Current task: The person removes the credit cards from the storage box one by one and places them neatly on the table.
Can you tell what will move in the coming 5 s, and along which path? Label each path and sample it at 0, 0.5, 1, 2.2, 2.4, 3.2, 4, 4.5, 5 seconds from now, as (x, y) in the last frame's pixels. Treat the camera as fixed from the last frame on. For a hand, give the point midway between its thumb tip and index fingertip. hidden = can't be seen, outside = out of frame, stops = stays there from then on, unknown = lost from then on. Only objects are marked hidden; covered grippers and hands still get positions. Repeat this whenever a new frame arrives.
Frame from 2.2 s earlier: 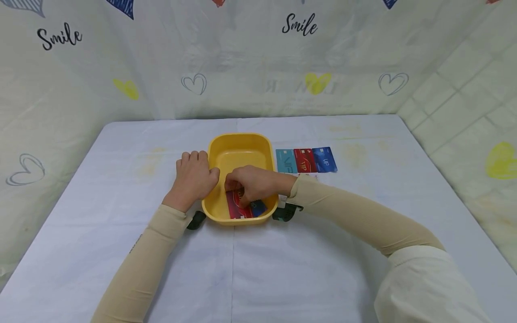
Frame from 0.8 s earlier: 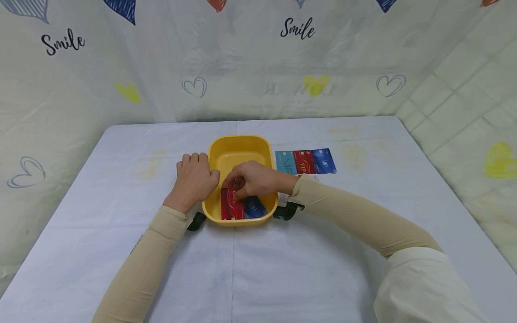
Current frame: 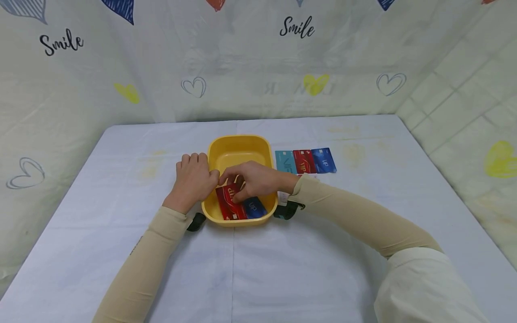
red VIP credit card: (231, 203) (231, 200) (232, 190) (236, 179) (237, 177) (244, 176) (257, 173) (267, 168) (279, 166)
right hand: (232, 194) (233, 190) (237, 180) (244, 168) (246, 167) (253, 164) (267, 161) (278, 156) (291, 153)

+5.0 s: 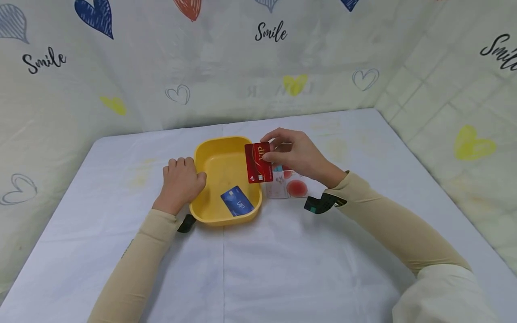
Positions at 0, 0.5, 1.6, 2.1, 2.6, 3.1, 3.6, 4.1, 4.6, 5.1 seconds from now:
red VIP credit card: (259, 162) (271, 161) (296, 159) (305, 160) (311, 162) (313, 165) (317, 167) (317, 174) (317, 178) (316, 180)
right hand: (270, 150) (281, 148) (307, 145) (317, 146) (322, 150) (325, 153) (328, 154) (326, 162) (325, 167) (325, 171)

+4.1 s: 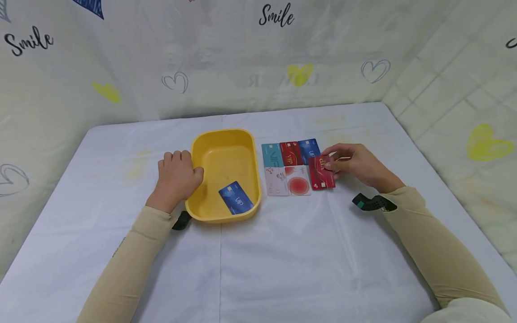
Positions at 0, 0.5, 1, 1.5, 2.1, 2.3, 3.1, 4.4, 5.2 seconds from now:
red VIP credit card: (322, 173) (321, 177) (320, 179) (321, 179) (320, 180) (307, 168) stops
right hand: (331, 159) (330, 164) (329, 168) (330, 169) (331, 167) (331, 163) (321, 150) (256, 163) (229, 179)

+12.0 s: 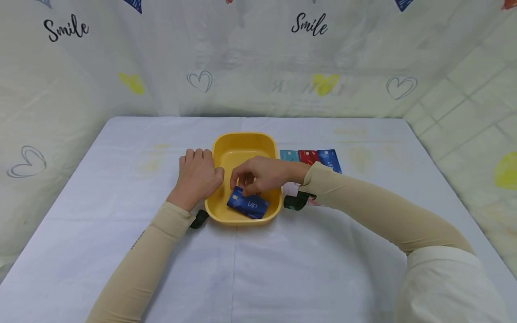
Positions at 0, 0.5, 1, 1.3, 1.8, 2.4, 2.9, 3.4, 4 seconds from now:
blue VIP credit card: (248, 203) (248, 200) (252, 195) (256, 193) (267, 183) (288, 177) (301, 174) (313, 171) (329, 167)
right hand: (244, 193) (246, 188) (251, 183) (256, 179) (272, 168) (295, 161) (312, 158) (325, 154) (343, 151)

